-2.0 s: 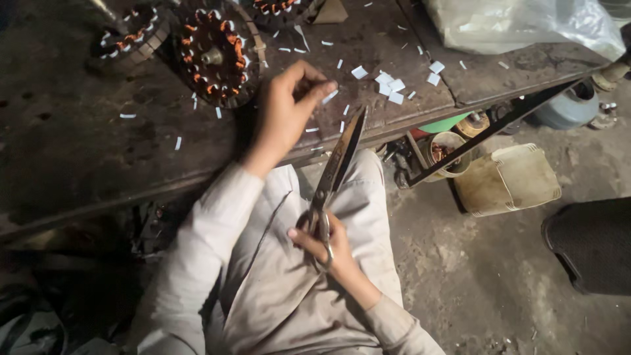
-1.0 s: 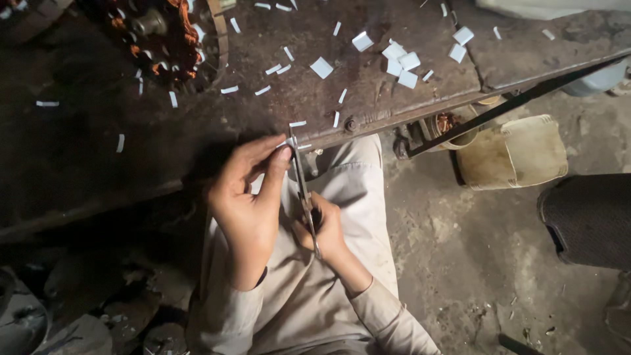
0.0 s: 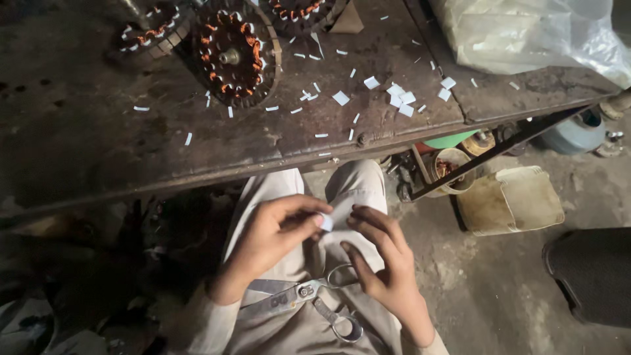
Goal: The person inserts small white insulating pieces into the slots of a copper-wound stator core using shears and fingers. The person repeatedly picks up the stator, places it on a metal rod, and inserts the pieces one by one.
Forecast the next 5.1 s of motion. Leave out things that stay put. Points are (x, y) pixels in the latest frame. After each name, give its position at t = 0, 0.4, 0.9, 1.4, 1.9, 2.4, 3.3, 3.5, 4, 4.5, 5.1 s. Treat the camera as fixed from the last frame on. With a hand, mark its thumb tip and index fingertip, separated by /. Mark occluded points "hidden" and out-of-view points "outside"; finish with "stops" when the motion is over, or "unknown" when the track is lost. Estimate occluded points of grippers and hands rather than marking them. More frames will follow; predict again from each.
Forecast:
copper-wound stator on a shaft: (234, 55) (234, 55) (227, 61) (318, 72) (347, 96) (351, 102) (343, 97) (343, 96) (343, 96) (341, 102) (355, 131)
small white insulating piece: (324, 222) (329, 229) (335, 238) (348, 220) (374, 143) (365, 111) (347, 103) (350, 102) (355, 101) hidden hidden
left hand: (319, 222)/(328, 211) (325, 232)/(335, 218) (283, 119)/(231, 60) (306, 73)/(276, 28) (338, 112)/(342, 74) (343, 117)/(350, 81) (341, 113)/(338, 80) (340, 112)/(337, 76) (343, 115)/(339, 76) (349, 128)/(337, 82) (355, 163)/(351, 126)
right hand: (349, 254)/(351, 228) (341, 250)/(342, 242) (341, 239)/(345, 233) (352, 223)/(357, 218) (388, 158)/(399, 148) (375, 123)/(379, 115) (365, 120)/(350, 104) (367, 137)/(353, 110) (359, 145)/(351, 119) (362, 122)/(366, 94) (350, 159)/(380, 127)

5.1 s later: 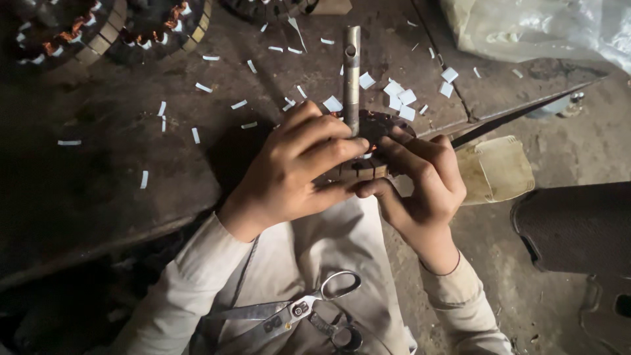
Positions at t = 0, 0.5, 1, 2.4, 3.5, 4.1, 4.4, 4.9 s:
copper-wound stator on a shaft: (359, 146) (341, 129) (351, 133) (329, 107) (313, 101) (310, 114) (295, 111) (285, 106)
left hand: (363, 186)/(358, 146) (349, 152)/(341, 119) (348, 181)/(354, 131) (337, 122)/(321, 78) (318, 118)/(302, 72) (302, 127)/(284, 80) (299, 129)/(289, 75) (288, 124)/(269, 64)
right hand: (354, 178)/(391, 142) (363, 149)/(370, 96) (373, 155)/(392, 113) (354, 108)/(359, 57) (332, 112)/(345, 87) (328, 126)/(360, 87) (322, 121)/(332, 82) (322, 121)/(318, 79)

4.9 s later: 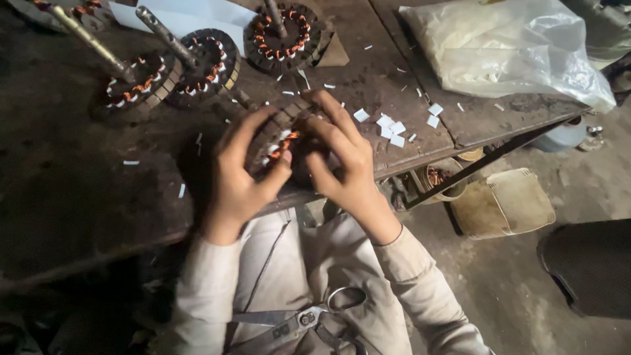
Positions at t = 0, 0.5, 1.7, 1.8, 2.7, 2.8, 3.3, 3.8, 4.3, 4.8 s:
copper-wound stator on a shaft: (283, 138) (263, 145) (266, 148) (266, 145) (266, 148) (267, 148) (264, 159) (254, 156) (246, 163) (242, 171)
left hand: (285, 151)/(270, 108) (267, 160)/(242, 127) (266, 163)/(254, 122) (267, 163)/(253, 121) (264, 162)/(246, 118) (267, 164)/(246, 120) (256, 165)/(239, 127) (239, 166)/(235, 116) (237, 168)/(224, 126) (222, 182)/(227, 138)
right hand: (314, 149)/(307, 117) (288, 173)/(271, 141) (310, 162)/(289, 128) (307, 160)/(289, 127) (310, 168)/(287, 128) (307, 169)/(284, 131) (301, 179)/(279, 139) (294, 172)/(269, 128) (285, 170)/(258, 132) (293, 181)/(276, 144)

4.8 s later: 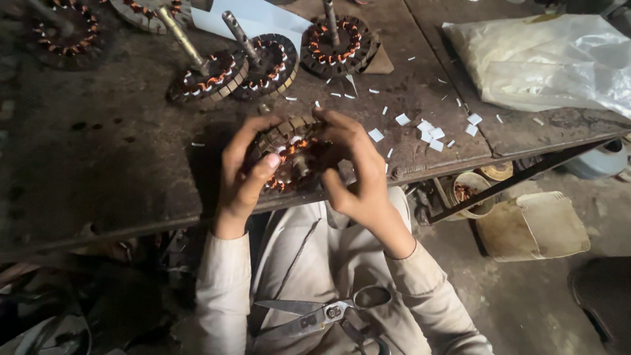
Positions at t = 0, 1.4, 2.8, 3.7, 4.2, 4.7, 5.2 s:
copper-wound stator on a shaft: (292, 154) (286, 152) (290, 153) (303, 159) (267, 172) (276, 170) (286, 168)
left hand: (275, 161)/(281, 123) (267, 157)/(275, 115) (241, 155)/(251, 134) (268, 164)/(272, 139) (299, 166)/(303, 149) (281, 165)/(291, 145) (235, 178)/(253, 148)
right hand: (336, 170)/(326, 132) (340, 168)/(326, 121) (328, 154)/(334, 113) (331, 165)/(304, 144) (293, 202)/(270, 181) (284, 200)/(275, 175) (328, 189)/(304, 155)

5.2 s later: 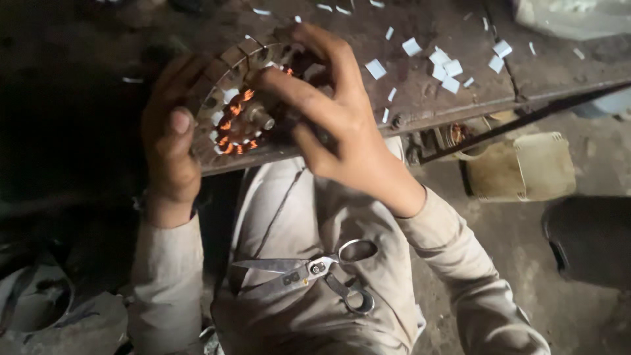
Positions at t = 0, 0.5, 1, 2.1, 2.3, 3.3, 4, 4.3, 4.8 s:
copper-wound stator on a shaft: (251, 102) (249, 107) (245, 112) (242, 113) (246, 112) (269, 87) (262, 76) (274, 75) (274, 75)
small white insulating piece: (375, 68) (375, 68) (375, 68) (375, 68) (375, 68) (375, 68) (375, 68) (375, 68) (355, 110)
left hand: (178, 117)/(204, 71) (182, 132)/(210, 73) (175, 125)/(201, 73) (163, 118)/(188, 63) (157, 106)/(192, 61) (253, 112)/(251, 89) (241, 81)/(244, 54) (275, 124)/(288, 104) (408, 147)/(411, 97)
right hand: (309, 130)/(274, 83) (303, 131)/(278, 81) (301, 130)/(279, 73) (305, 133)/(303, 54) (277, 121)/(292, 51) (287, 107)/(301, 81) (417, 127)/(424, 96) (366, 289)/(365, 266) (361, 293)/(355, 269)

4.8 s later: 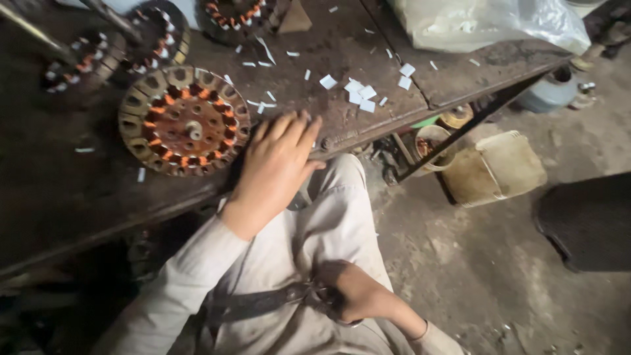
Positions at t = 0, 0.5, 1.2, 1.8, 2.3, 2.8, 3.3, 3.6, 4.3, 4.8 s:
large metal shears: (294, 293) (317, 215) (298, 224) (306, 230) (308, 229) (311, 306) stops
copper-wound stator on a shaft: (184, 121) (184, 121) (184, 121) (184, 121) (184, 121) (184, 121) (184, 121) (188, 126) (187, 138) (195, 144)
small white insulating piece: (278, 144) (261, 179) (281, 187) (291, 190) (277, 187) (254, 223) (246, 161) (240, 115) (228, 133) (216, 142)
left hand: (322, 164)/(313, 123) (261, 185)/(255, 171) (277, 192)/(272, 179) (283, 193)/(280, 184) (266, 194)/(264, 182) (237, 232)/(244, 217) (235, 211)/(232, 192) (172, 102)/(133, 64) (173, 154)/(152, 115) (179, 155)/(159, 122)
right hand: (333, 312)/(322, 289) (294, 254)/(307, 246) (280, 251)/(296, 239) (291, 247)/(299, 237) (298, 256)/(309, 246) (342, 307)/(320, 274) (279, 210)/(271, 202) (235, 129)/(239, 114) (222, 142)/(215, 133) (214, 154)/(193, 145)

